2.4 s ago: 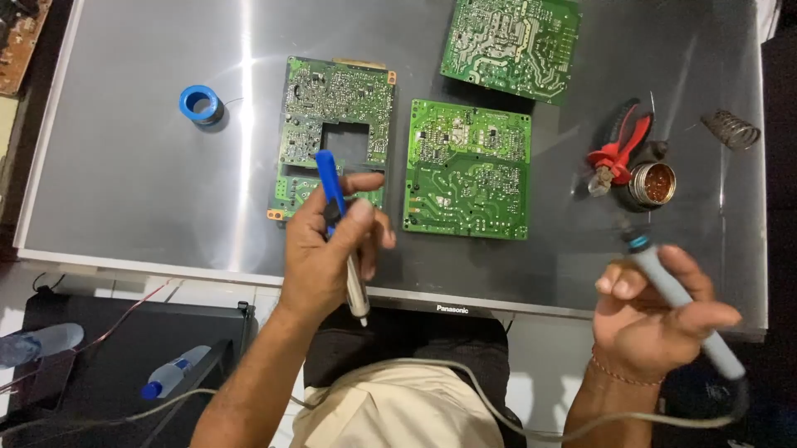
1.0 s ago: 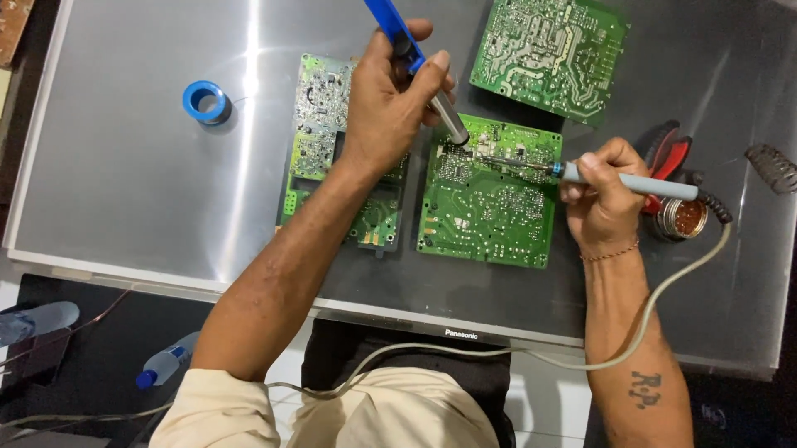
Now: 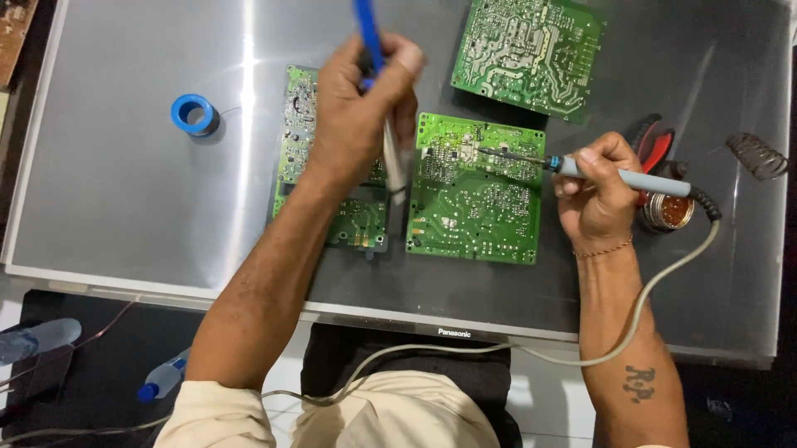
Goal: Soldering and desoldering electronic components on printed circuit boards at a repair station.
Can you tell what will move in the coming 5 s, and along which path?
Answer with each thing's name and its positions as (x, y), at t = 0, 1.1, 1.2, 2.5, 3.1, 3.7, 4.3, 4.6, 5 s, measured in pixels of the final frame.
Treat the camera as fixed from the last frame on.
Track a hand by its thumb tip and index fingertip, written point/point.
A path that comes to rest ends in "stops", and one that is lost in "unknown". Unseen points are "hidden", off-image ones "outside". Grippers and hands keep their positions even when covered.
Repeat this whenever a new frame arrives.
blue and silver desoldering pump: (381, 93) (349, 124) (394, 141) (345, 228) (209, 199) (225, 198) (230, 185) (231, 182) (220, 209)
grey corded soldering iron: (595, 173) (602, 183) (606, 181) (640, 280) (612, 308) (601, 296) (602, 279) (604, 275) (600, 283)
left hand: (418, 55)/(415, 69) (430, 113)/(394, 115) (452, 117)/(429, 131) (366, 239)/(357, 225) (245, 200)/(208, 168) (246, 202)/(228, 168) (242, 192)/(231, 179) (243, 193)/(228, 167) (230, 222)/(198, 196)
right hand: (582, 152)/(592, 165) (594, 160)/(595, 172) (596, 159)/(601, 171) (627, 264)/(651, 251) (600, 287)/(620, 278) (590, 276)/(606, 267) (596, 271)/(612, 264) stops

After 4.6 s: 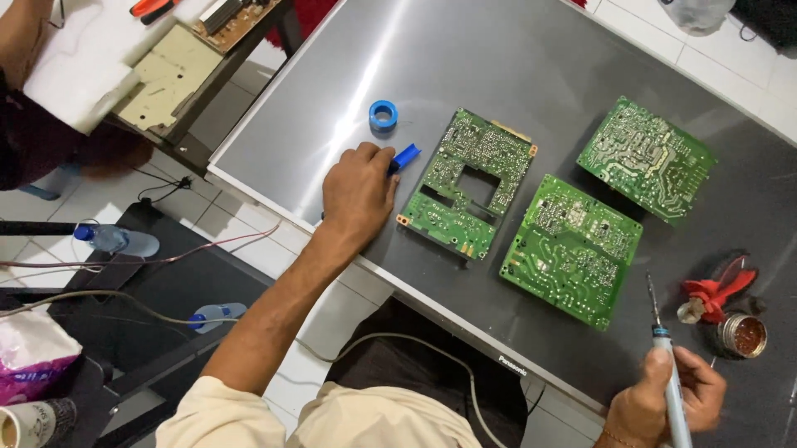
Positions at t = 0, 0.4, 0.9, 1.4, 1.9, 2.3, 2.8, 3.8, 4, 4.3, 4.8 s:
blue and silver desoldering pump: (390, 167) (377, 182) (386, 183) (384, 180) (363, 160) (453, 203) (490, 289) (561, 372) (567, 367) (570, 374) (574, 378)
grey corded soldering iron: (667, 363) (665, 366) (669, 372) (667, 369) (668, 371) (669, 372) (671, 371) (725, 362) (696, 371) (682, 381) (691, 404)
left hand: (395, 178)/(392, 156) (380, 193)/(365, 167) (374, 211)/(364, 177) (373, 211)/(360, 182) (358, 203)/(367, 174) (465, 223)/(458, 226) (536, 314)/(533, 335) (561, 407)/(530, 387) (561, 395)/(532, 380) (568, 403)/(536, 386) (584, 410)/(554, 395)
right hand: (663, 352)/(680, 355) (663, 352)/(677, 353) (667, 354)/(681, 353) (667, 350)/(679, 351) (667, 352)/(679, 352) (666, 354)/(680, 354) (670, 357)/(682, 357) (718, 403)/(745, 371) (694, 357)/(631, 342) (643, 382)/(690, 367) (631, 402)/(698, 385)

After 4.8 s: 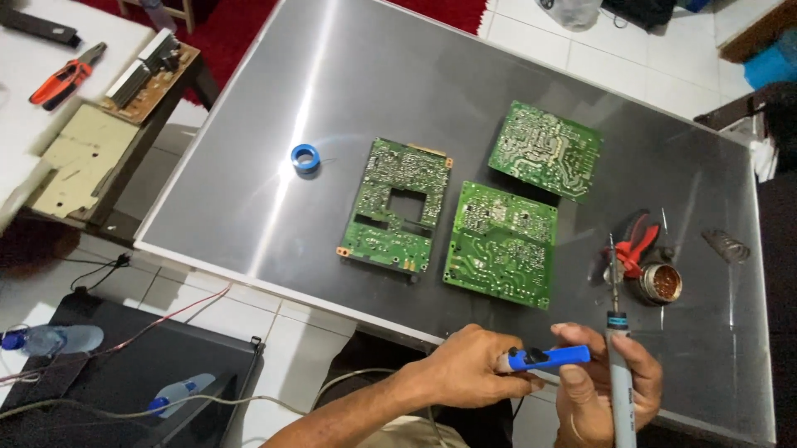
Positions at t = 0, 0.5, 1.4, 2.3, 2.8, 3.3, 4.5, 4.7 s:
blue and silver desoldering pump: (523, 360) (529, 353) (526, 363) (368, 212) (358, 212) (361, 213) (514, 322) (508, 321)
grey corded soldering iron: (619, 355) (624, 353) (595, 355) (709, 430) hidden hidden (619, 350) (616, 349)
left hand: (536, 386)/(510, 380) (538, 376)/(502, 366) (519, 378)/(510, 367) (406, 218)/(408, 231) (397, 218)/(402, 234) (403, 224)/(404, 237) (486, 328)/(530, 276) (487, 326)/(526, 281)
right hand: (574, 368)/(621, 337) (569, 363)/(622, 337) (543, 376)/(590, 342) (654, 343)/(688, 365) unknown

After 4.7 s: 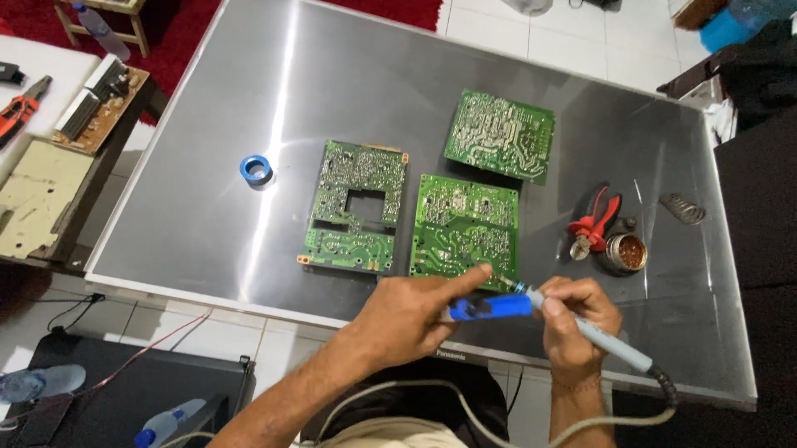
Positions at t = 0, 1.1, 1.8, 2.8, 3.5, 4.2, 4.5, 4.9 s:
blue and silver desoldering pump: (468, 309) (386, 138) (399, 141) (403, 154) (404, 153) (403, 153) stops
grey corded soldering iron: (578, 324) (543, 214) (540, 219) stops
left hand: (450, 316)/(481, 266) (417, 151)/(411, 153) (431, 159)/(417, 162) (426, 176)/(416, 178) (432, 178)/(421, 172) stops
right hand: (552, 301)/(551, 297) (527, 202)/(526, 200) (532, 206)/(529, 204) (541, 208)/(538, 207) (538, 204)/(531, 202) stops

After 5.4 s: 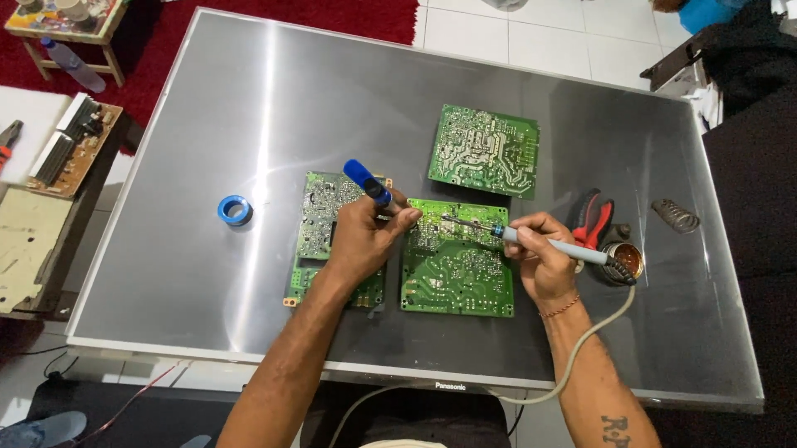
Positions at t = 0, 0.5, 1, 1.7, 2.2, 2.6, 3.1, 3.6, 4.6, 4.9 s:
blue and silver desoldering pump: (381, 197) (380, 196) (381, 195) (384, 200) (387, 203) (385, 198) (379, 191) (354, 180) (372, 174) (380, 184)
grey corded soldering iron: (533, 240) (531, 240) (533, 241) (533, 241) (536, 243) (536, 242) (542, 245) (526, 251) (536, 256) (543, 255)
left hand: (412, 213)/(403, 207) (413, 213)/(403, 208) (412, 213)/(404, 208) (415, 217)/(405, 209) (415, 221)/(405, 213) (414, 220)/(404, 221) (412, 214)/(402, 211) (396, 196)/(387, 191) (382, 170)/(388, 172) (402, 189)/(395, 183)
right hand: (520, 230)/(512, 223) (520, 229)/(512, 223) (520, 230)/(512, 224) (521, 231)/(513, 225) (525, 233)/(516, 228) (524, 234)/(518, 231) (531, 236)/(524, 236) (513, 242)/(508, 236) (524, 246)/(519, 247) (528, 246)/(527, 251)

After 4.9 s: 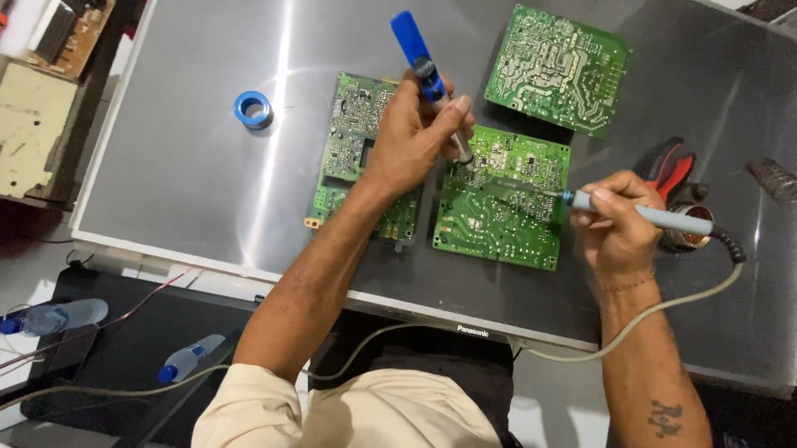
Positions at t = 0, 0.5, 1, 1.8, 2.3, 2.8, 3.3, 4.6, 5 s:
blue and silver desoldering pump: (433, 92) (434, 97) (441, 103) (447, 106) (456, 152) (472, 162) (451, 153) (428, 123) (464, 127)
grey corded soldering iron: (610, 208) (594, 216) (612, 254) (613, 252) (614, 250) (612, 250) (617, 249) (611, 245) (613, 245)
left hand: (460, 102)/(451, 94) (462, 110)/(451, 108) (468, 113)/(456, 112) (465, 98)/(464, 105) (473, 149)/(482, 148) (498, 166)/(500, 164) (467, 149)/(475, 149) (451, 110)/(452, 119) (460, 99)/(462, 154)
right hand: (594, 194)/(592, 200) (581, 203)/(575, 204) (605, 239)/(600, 238) (600, 236)/(594, 235) (601, 234)/(595, 235) (602, 236)/(597, 236) (608, 238)/(603, 235) (598, 230)/(594, 230) (599, 231)/(596, 230)

